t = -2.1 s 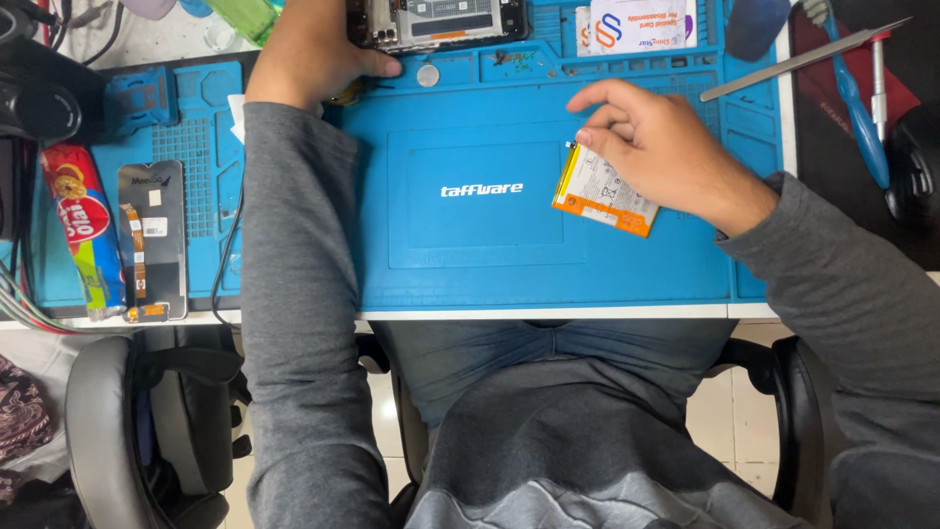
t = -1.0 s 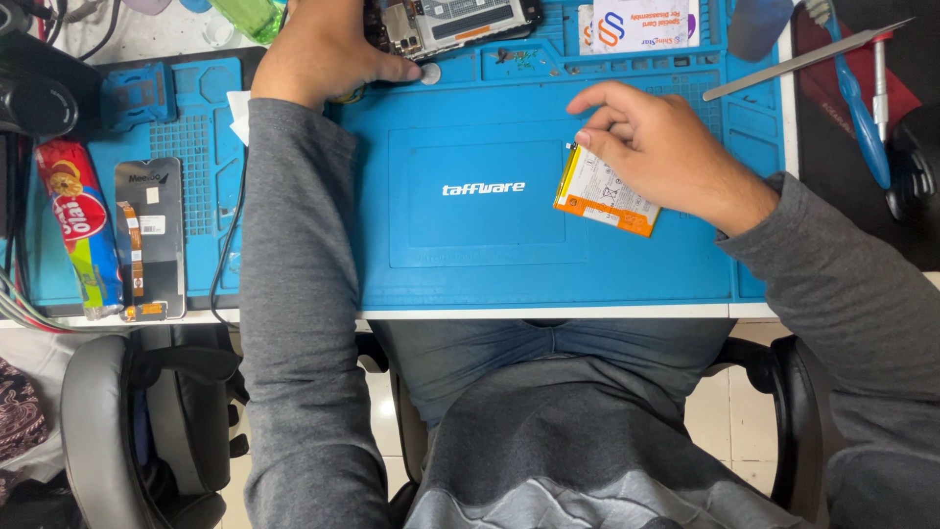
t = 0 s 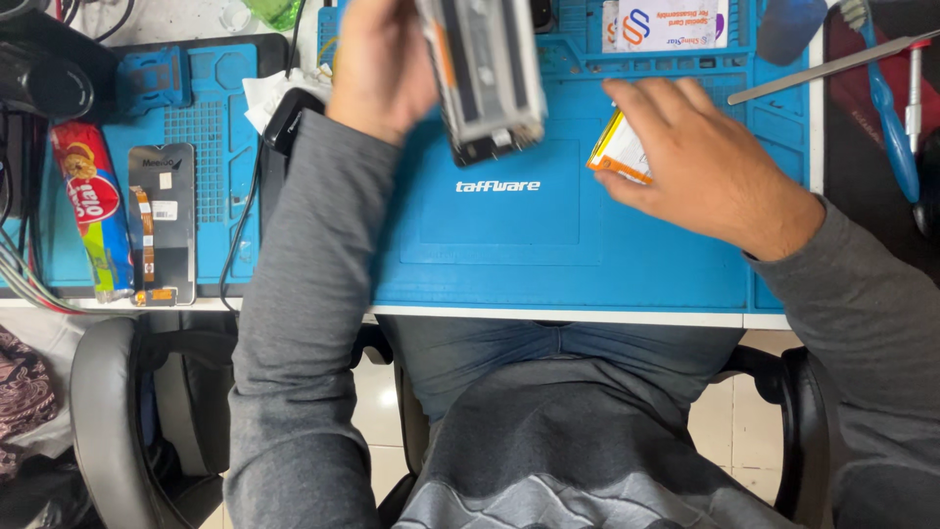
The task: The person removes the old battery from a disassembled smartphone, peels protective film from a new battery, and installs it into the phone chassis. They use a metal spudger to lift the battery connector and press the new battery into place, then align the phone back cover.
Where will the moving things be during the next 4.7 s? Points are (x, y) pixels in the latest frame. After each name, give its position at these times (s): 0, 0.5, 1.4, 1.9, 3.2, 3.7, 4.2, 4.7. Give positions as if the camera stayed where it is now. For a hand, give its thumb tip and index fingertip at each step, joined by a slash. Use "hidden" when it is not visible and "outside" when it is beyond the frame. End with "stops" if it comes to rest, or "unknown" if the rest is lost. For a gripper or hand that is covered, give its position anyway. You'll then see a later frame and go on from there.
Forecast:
open smartphone chassis: (547, 71) (596, 117) (644, 106) (647, 102) (647, 118) (606, 147) (610, 163) (606, 163)
white and orange phone battery: (623, 150) (638, 163) (674, 193) stops
right hand: (597, 185)/(608, 89) (614, 177)/(628, 61) (656, 140)/(688, 31) (661, 136)/(701, 18) (715, 130)/(699, 28) (647, 164)/(633, 101) (640, 158)/(628, 113) (637, 155)/(623, 109)

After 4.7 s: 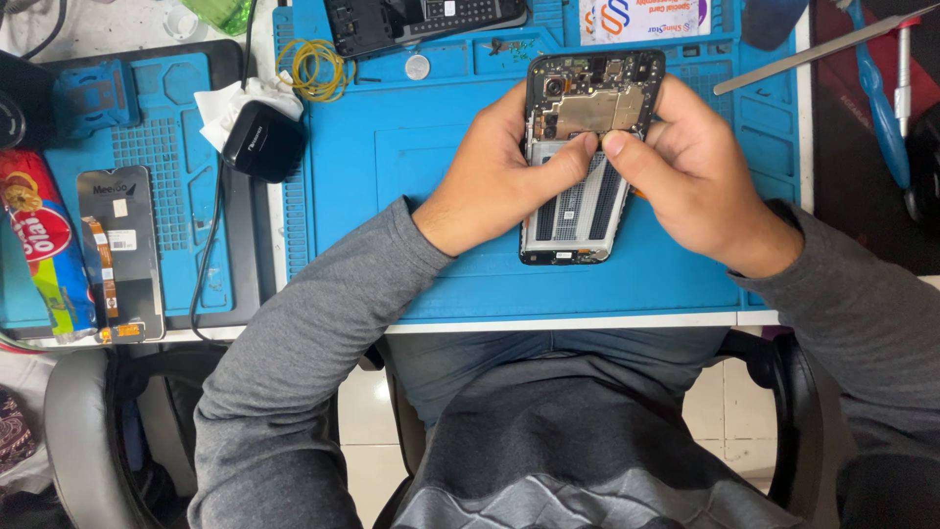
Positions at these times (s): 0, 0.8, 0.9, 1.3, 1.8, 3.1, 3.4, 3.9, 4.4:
right hand: (615, 145)/(598, 97) (644, 135)/(614, 115) (643, 139)/(615, 109) (637, 140)/(620, 114) (641, 142)/(612, 115) (632, 151)/(609, 115) (629, 154)/(606, 114) (623, 154)/(605, 106) (623, 155)/(624, 50)

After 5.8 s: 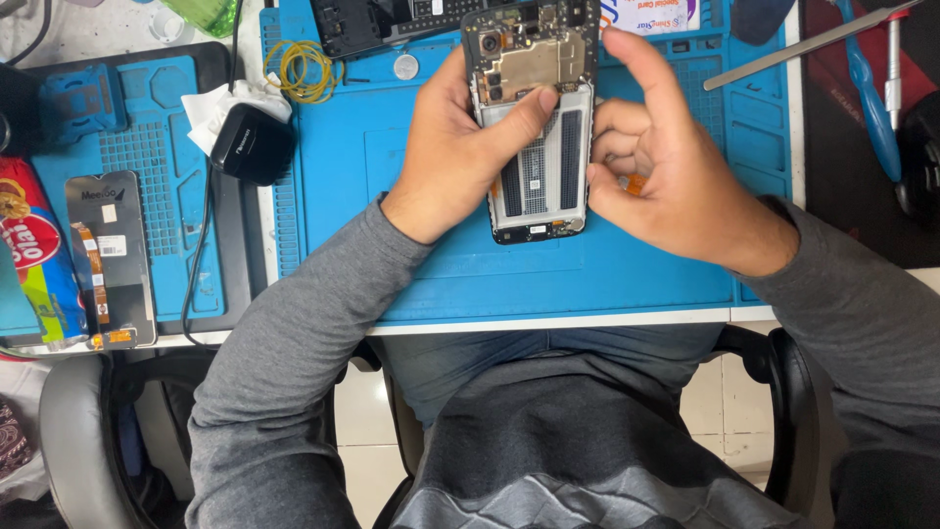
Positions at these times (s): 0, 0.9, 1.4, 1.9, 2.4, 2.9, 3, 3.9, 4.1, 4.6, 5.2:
open smartphone chassis: (535, 123) (525, 117) (522, 114) (524, 115) (519, 114) (514, 108) (513, 108) (525, 117) (541, 136) (557, 162) (563, 168)
left hand: (548, 101)/(540, 51) (540, 91)/(528, 45) (537, 87)/(522, 41) (541, 89)/(526, 46) (536, 85)/(520, 46) (528, 76)/(516, 45) (529, 77)/(515, 45) (536, 89)/(527, 50) (559, 118)/(552, 70) (570, 144)/(572, 79) (573, 161)/(579, 87)
right hand: (588, 180)/(609, 43) (581, 195)/(584, 54) (582, 197)/(587, 54) (581, 201)/(589, 52) (579, 203)/(585, 56) (572, 201)/(573, 68) (572, 202)/(574, 69) (584, 190)/(591, 59) (595, 173)/(612, 46) (606, 149)/(606, 55) (598, 152)/(604, 81)

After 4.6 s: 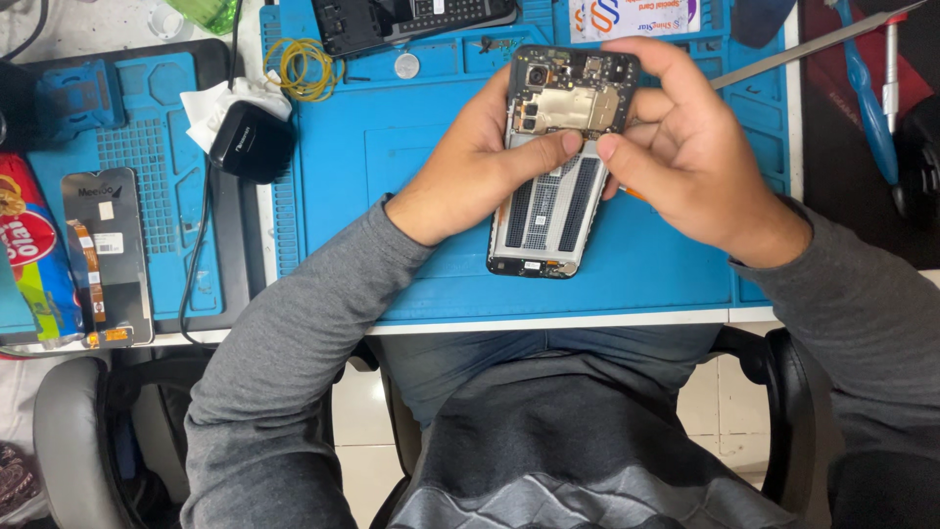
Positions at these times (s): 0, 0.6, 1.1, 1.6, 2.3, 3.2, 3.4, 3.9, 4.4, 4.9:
open smartphone chassis: (558, 162) (564, 168) (564, 175) (561, 177) (563, 178) (582, 151) (581, 152) (609, 128) (593, 175) (583, 187)
left hand: (571, 143)/(573, 79) (574, 160)/(580, 87) (574, 164)/(586, 99) (571, 164)/(585, 97) (571, 162)/(583, 99) (573, 149)/(585, 93) (569, 150)/(583, 86) (564, 133)/(576, 69) (567, 129)/(568, 71) (587, 146)/(572, 91)
right hand: (607, 149)/(607, 55) (599, 152)/(605, 81) (599, 156)/(605, 93) (596, 159)/(600, 95) (593, 157)/(599, 96) (619, 128)/(638, 69) (621, 126)/(636, 71) (657, 97)/(662, 26) (624, 145)/(631, 85) (618, 154)/(617, 94)

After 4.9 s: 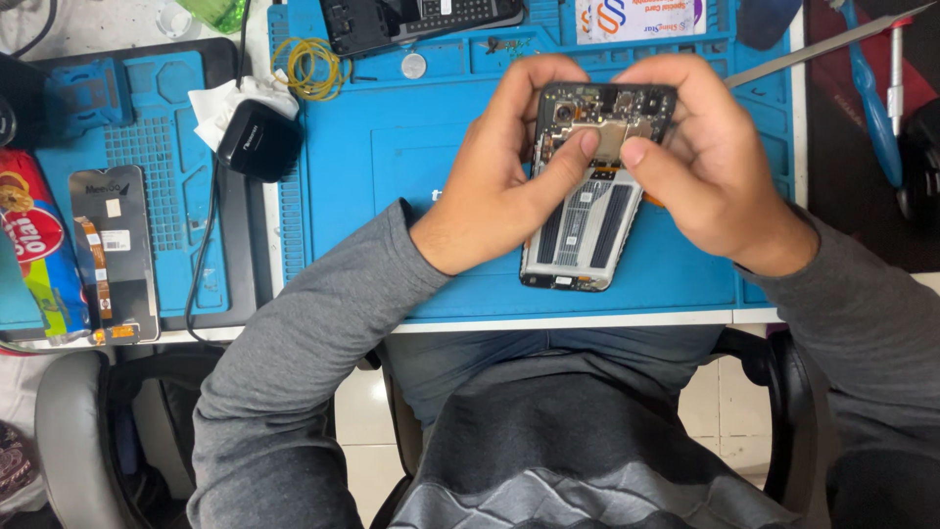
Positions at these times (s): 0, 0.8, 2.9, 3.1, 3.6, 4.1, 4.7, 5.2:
open smartphone chassis: (590, 187) (576, 195) (593, 197) (601, 204) (614, 199) (618, 198) (622, 196) (614, 200)
thin translucent pry stick: hidden hidden hidden (823, 9) (795, 42) (760, 95) (665, 149) (654, 154)
left hand: (594, 145)/(579, 89) (595, 142)/(592, 67) (596, 155)/(593, 83) (601, 166)/(599, 97) (607, 194)/(609, 115) (609, 198)/(602, 117) stops
right hand: (626, 153)/(626, 91) (658, 78)/(650, 66) outside (880, 13)/outside (789, 53)/(801, 13) (769, 92)/(772, 67) (674, 148)/(712, 108) (666, 155)/(706, 114)

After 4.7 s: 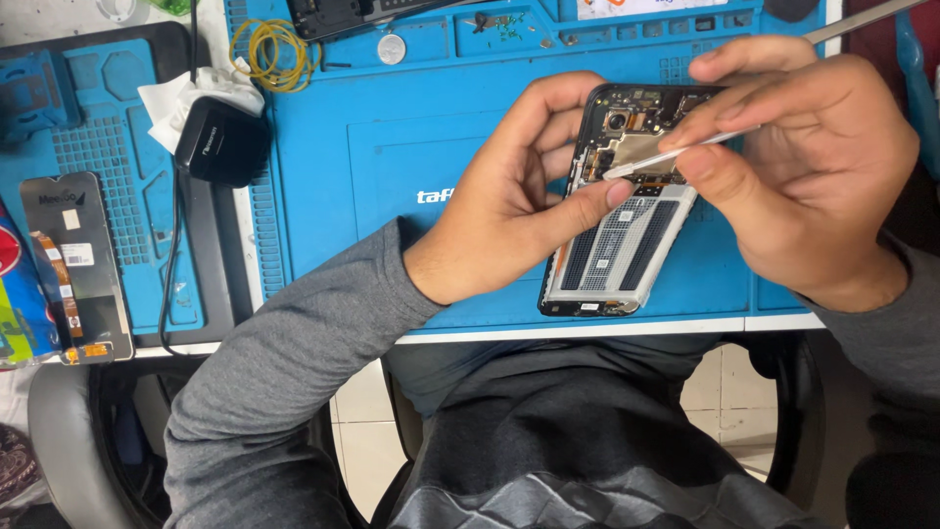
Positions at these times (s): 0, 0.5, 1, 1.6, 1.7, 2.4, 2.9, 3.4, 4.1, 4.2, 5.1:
open smartphone chassis: (629, 201) (619, 205) (621, 205) (623, 200) (623, 200) (623, 200) (617, 202) (617, 202) (612, 195) stops
thin translucent pry stick: (679, 151) (665, 154) (668, 150) (678, 143) (685, 141) (674, 136) (667, 139) (669, 139) (678, 127) stops
left hand: (617, 198)/(604, 110) (616, 201)/(606, 113) (608, 198)/(608, 105) (599, 190)/(606, 96) (599, 188)/(606, 93) (599, 183)/(605, 90) (592, 176)/(602, 87) (584, 160)/(598, 83) (582, 165)/(595, 83) (582, 165)/(597, 86) (587, 145)/(603, 96)
right hand: (688, 149)/(735, 109) (678, 156)/(727, 114) (678, 149)/(727, 110) (688, 138)/(735, 103) (702, 129)/(743, 98) (681, 136)/(718, 95) (668, 134)/(715, 104) (669, 139)/(717, 105) (691, 128)/(739, 89) (685, 134)/(734, 96) (679, 130)/(719, 95)

